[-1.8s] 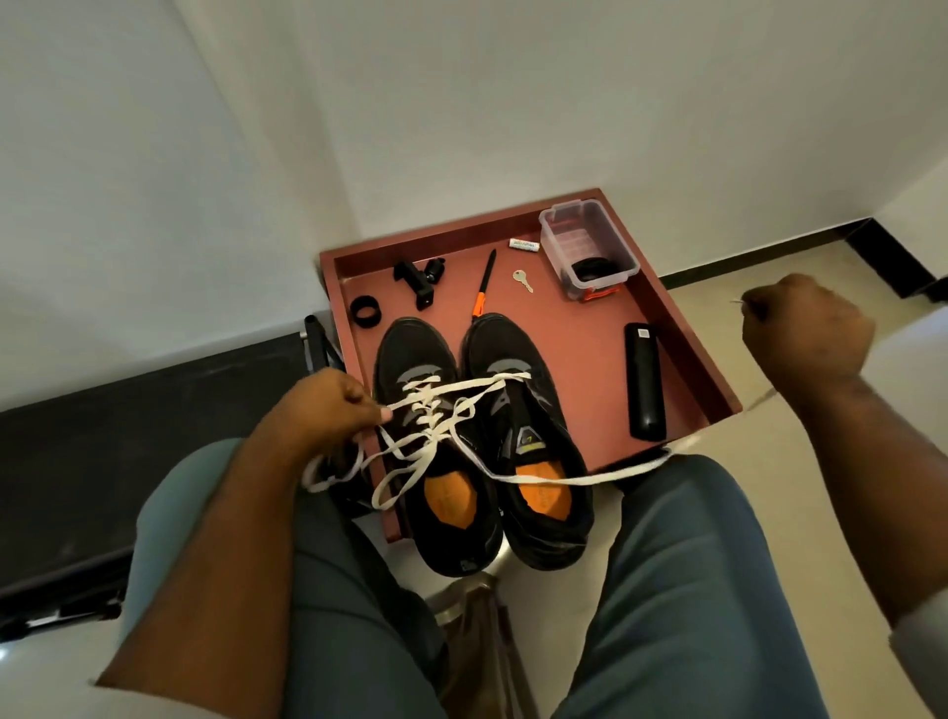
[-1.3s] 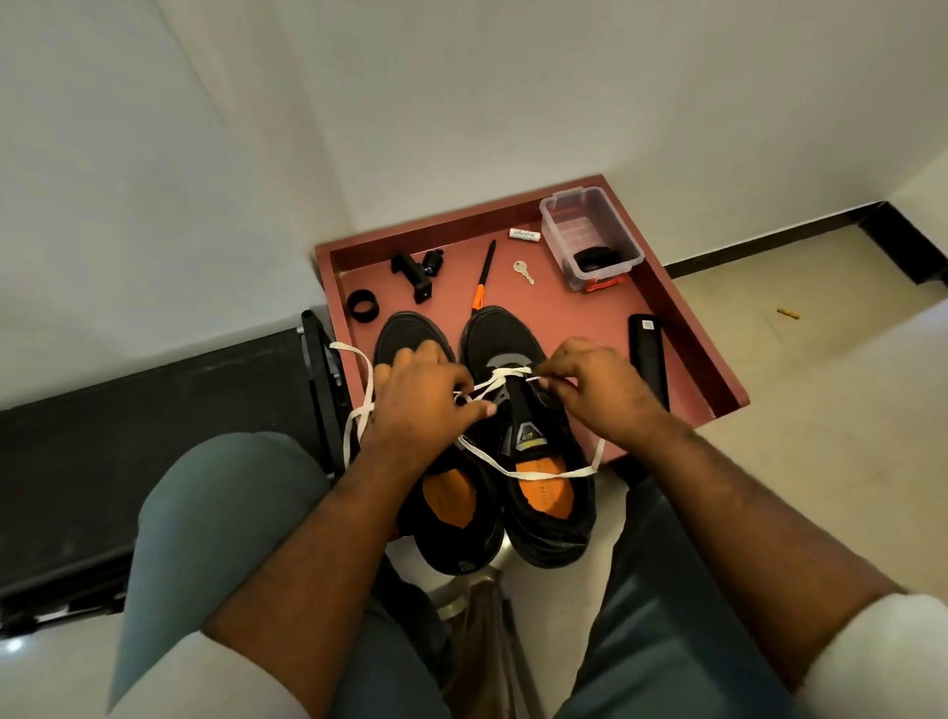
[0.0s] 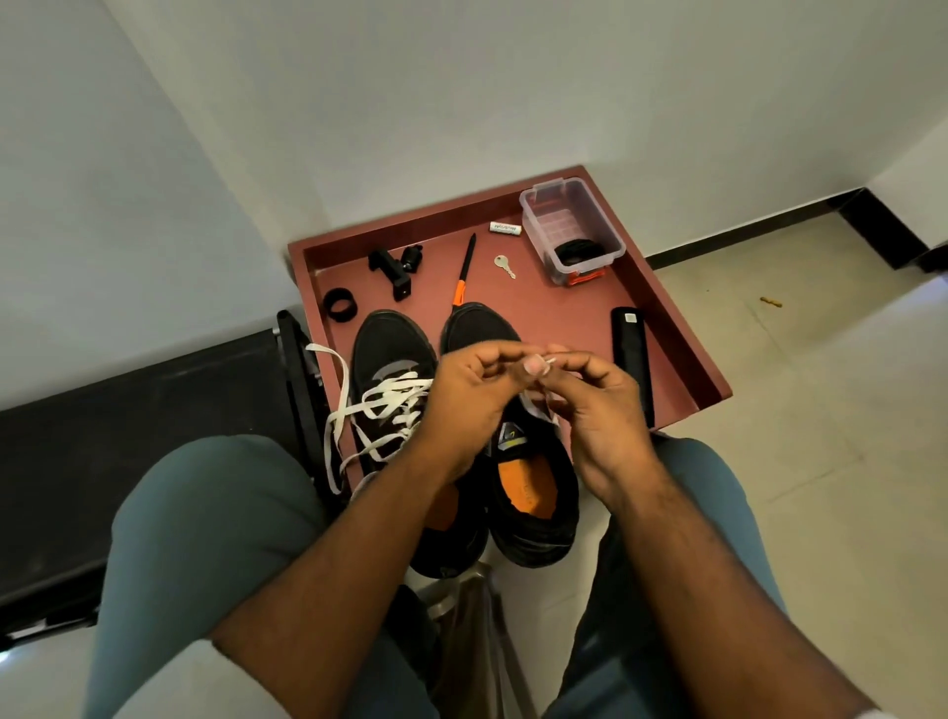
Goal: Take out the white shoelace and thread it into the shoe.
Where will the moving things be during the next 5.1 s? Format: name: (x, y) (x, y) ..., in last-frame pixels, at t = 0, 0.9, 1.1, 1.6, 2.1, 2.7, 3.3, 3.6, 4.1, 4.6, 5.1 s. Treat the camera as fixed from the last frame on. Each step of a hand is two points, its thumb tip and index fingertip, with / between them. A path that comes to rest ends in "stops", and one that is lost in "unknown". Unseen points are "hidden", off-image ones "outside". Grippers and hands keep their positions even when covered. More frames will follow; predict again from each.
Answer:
white shoelace: (533, 393) (513, 375) (513, 372) (517, 369) (525, 370) (569, 357) (576, 359) (549, 366) (535, 373) (508, 388) (556, 395)
left hand: (535, 366)/(535, 353) (511, 374)/(508, 374) (502, 368)/(498, 378) (509, 363)/(505, 378) (506, 372)/(500, 365) (496, 377)/(485, 329) (489, 370)/(469, 322) (495, 376)/(477, 362) (495, 386)/(482, 396) (444, 301)/(467, 296) (467, 398)/(467, 430)
right hand: (533, 366)/(541, 365) (531, 376)/(520, 372) (529, 376)/(521, 374) (526, 373)/(515, 367) (640, 325)/(631, 320) (682, 321)/(681, 313) (655, 337)/(655, 334) (579, 379)/(563, 341) (563, 382)/(562, 355) (514, 413)/(506, 462) (709, 347)/(680, 366)

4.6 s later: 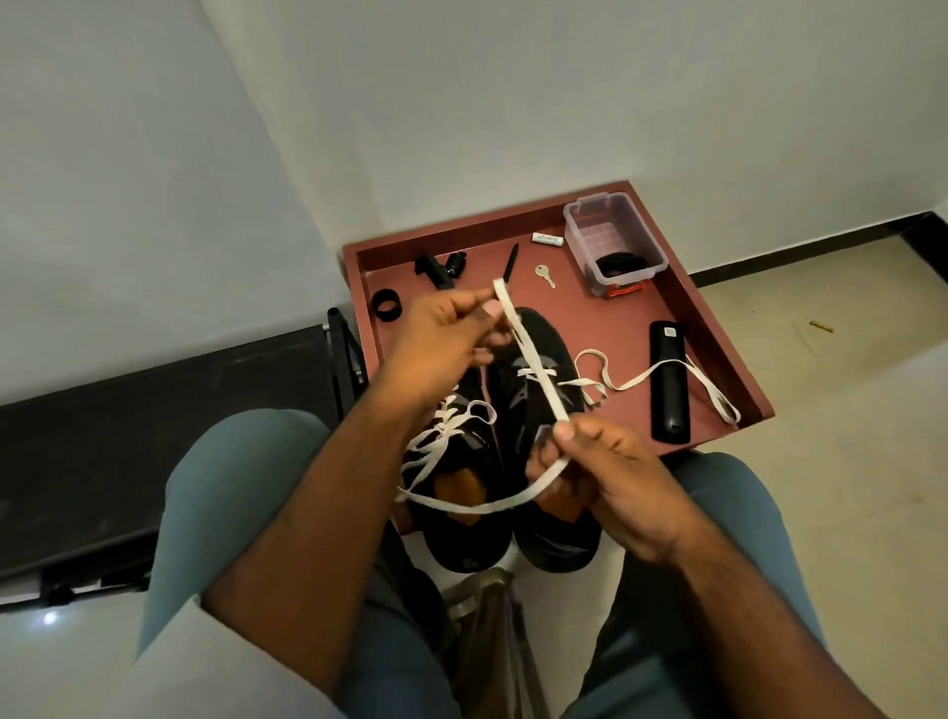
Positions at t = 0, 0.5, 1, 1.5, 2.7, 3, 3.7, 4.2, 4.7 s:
white shoelace: (548, 388) (592, 402) (570, 384) (571, 375) (508, 379) (555, 381) (541, 382) stops
left hand: (490, 303)/(512, 299) (506, 396)/(505, 428) (515, 366)/(496, 361) (525, 393)/(523, 396) (267, 273)/(273, 270) (518, 383)/(516, 381) (506, 382)/(505, 383) (417, 334)/(424, 338) (527, 409)/(525, 364)
right hand: (553, 412)/(543, 458) (752, 363)/(721, 382) (535, 411)/(524, 402) (541, 374)/(535, 378) (554, 419)/(574, 376) (551, 421)/(557, 395) (569, 414)/(562, 385) (569, 409)/(565, 382) (545, 403)/(543, 361)

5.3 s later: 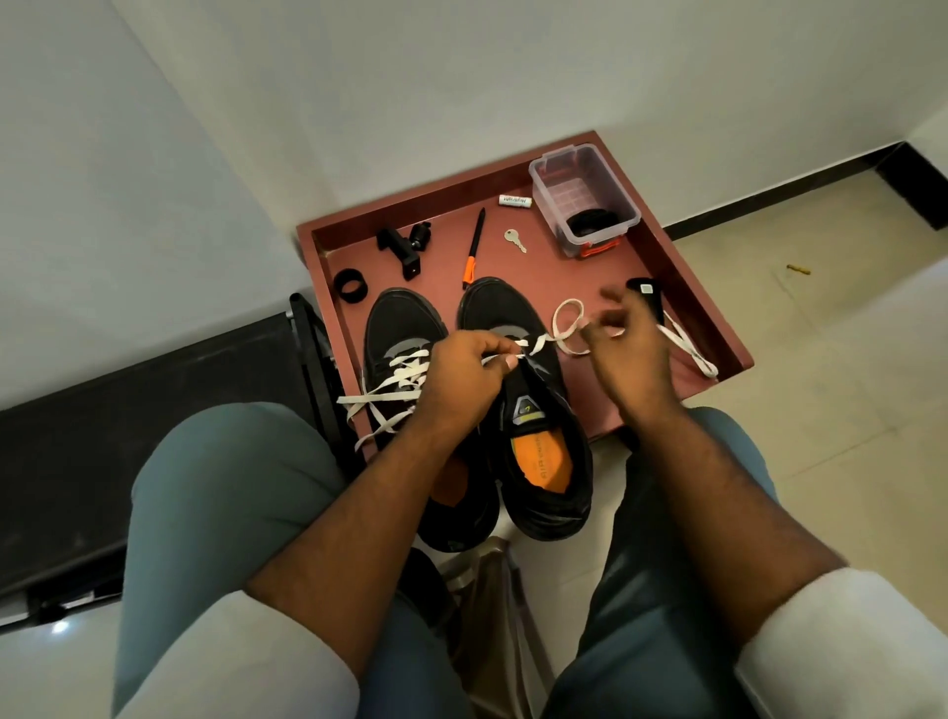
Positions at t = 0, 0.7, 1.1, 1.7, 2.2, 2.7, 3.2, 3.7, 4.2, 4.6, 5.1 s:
white shoelace: (536, 345) (542, 343) (539, 344) (566, 356) (562, 351) (583, 355) (563, 353) (577, 346) (569, 366) (582, 354) (567, 368)
left hand: (510, 354)/(518, 340) (523, 369)/(541, 303) (515, 364)/(531, 292) (518, 363)/(524, 321) (520, 362)/(524, 321) (501, 360)/(506, 310) (504, 354)/(501, 320) (503, 347)/(513, 315) (553, 368)/(558, 341) (540, 359)/(557, 324) (518, 392)/(525, 420)
right hand: (584, 322)/(596, 292) (553, 363)/(535, 350) (542, 356)/(532, 371) (649, 338)/(652, 312) (640, 331)/(644, 303) (689, 354)/(692, 347) (599, 346)/(584, 339) (621, 329)/(617, 333) (592, 330)/(569, 305) (655, 289)/(636, 256) (750, 245)/(754, 217)

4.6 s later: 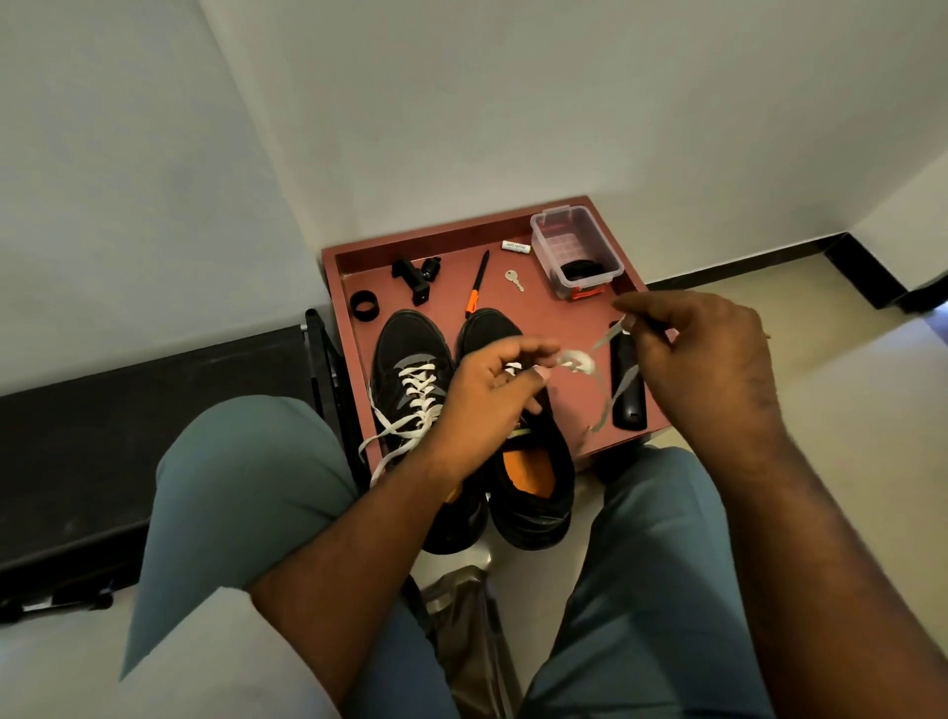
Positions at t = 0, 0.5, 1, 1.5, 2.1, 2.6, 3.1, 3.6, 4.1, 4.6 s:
white shoelace: (575, 363) (561, 375) (533, 383) (512, 374) (502, 373) (502, 375) (493, 383) (471, 379) (512, 383) (494, 380)
left hand: (539, 368)/(555, 340) (520, 392)/(524, 416) (488, 389)/(489, 399) (506, 379)/(485, 387) (482, 397)/(490, 397) (470, 378)/(483, 381) (428, 306)/(424, 297) (233, 308)/(234, 294) (477, 386)/(479, 389) (414, 369)/(414, 378)
right hand: (635, 312)/(621, 286) (707, 286)/(711, 266) (572, 376)/(564, 367) (530, 368)/(517, 366) (505, 386)/(496, 390) (494, 394)/(484, 386) (520, 418)/(541, 372) (534, 418)/(539, 393) (630, 387)/(629, 384) (531, 400)/(528, 414)

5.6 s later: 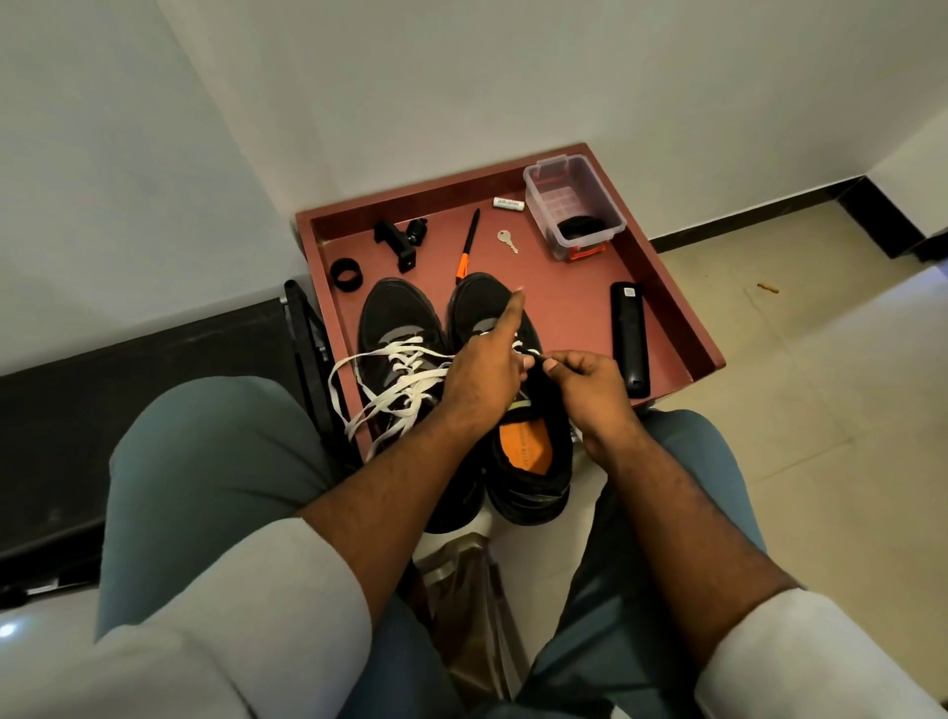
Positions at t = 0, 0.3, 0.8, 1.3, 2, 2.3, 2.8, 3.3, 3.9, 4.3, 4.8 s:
white shoelace: (521, 350) (526, 349) (525, 350) (562, 358) (567, 371) (523, 358) (541, 360) (562, 352) (507, 350) (517, 355) (508, 347)
left hand: (519, 353)/(518, 280) (527, 351)/(516, 295) (529, 345)/(508, 298) (520, 362)/(519, 317) (522, 366)/(528, 346) (521, 367)/(527, 345) (504, 359)/(505, 333) (542, 337)/(539, 368) (484, 376)/(490, 400) (486, 370)/(481, 389) (486, 352)/(471, 372)
right hand: (547, 364)/(528, 362) (547, 364)/(530, 362) (545, 352)/(526, 374) (706, 357)/(699, 334) (792, 340)/(788, 328) (535, 370)/(523, 365) (607, 369)/(591, 362) (602, 340)/(602, 350) (647, 303)/(694, 256) (611, 343)/(610, 335) (536, 360)/(530, 353)

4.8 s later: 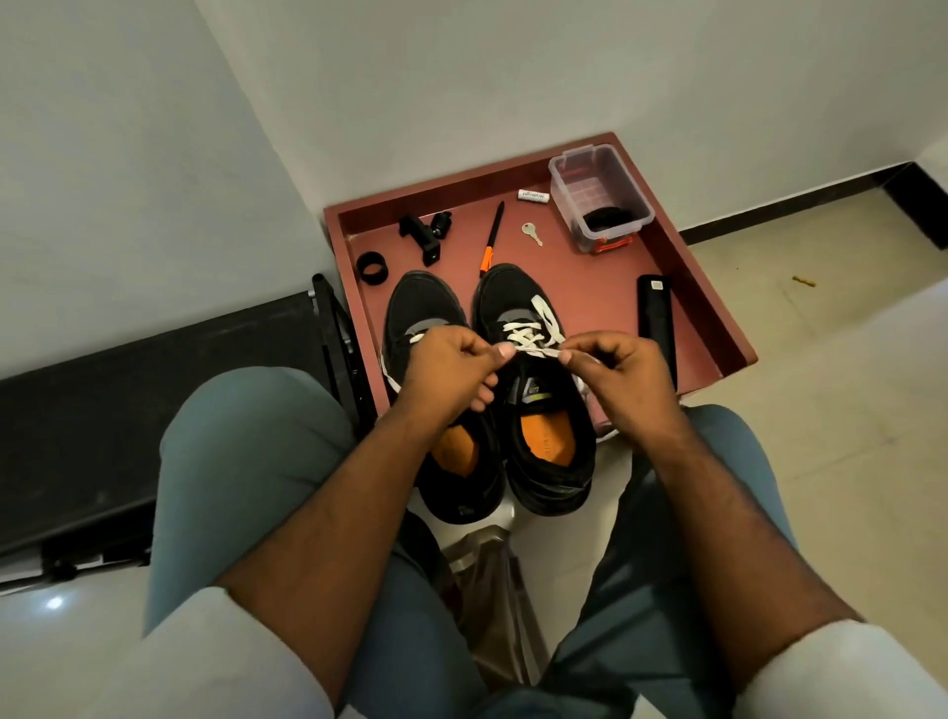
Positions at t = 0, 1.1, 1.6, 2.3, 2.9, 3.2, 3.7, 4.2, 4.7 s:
white shoelace: (533, 341) (529, 334) (510, 350) (511, 356) (517, 348) (530, 339) (525, 340) (538, 345) (547, 359)
left hand: (511, 346)/(496, 366) (496, 366)/(510, 363) (352, 291)/(368, 284) (181, 282)/(151, 280) (471, 343)/(469, 350) (535, 358)/(558, 336) (549, 373)/(579, 299) (552, 370)/(567, 318) (542, 373)/(547, 316)
right hand: (562, 355)/(556, 348) (522, 360)/(510, 357) (529, 374)/(527, 351) (556, 389)/(561, 370) (561, 379)/(559, 363) (566, 375)/(561, 363) (577, 373)/(567, 364) (598, 352)/(586, 356) (569, 378)/(558, 377)

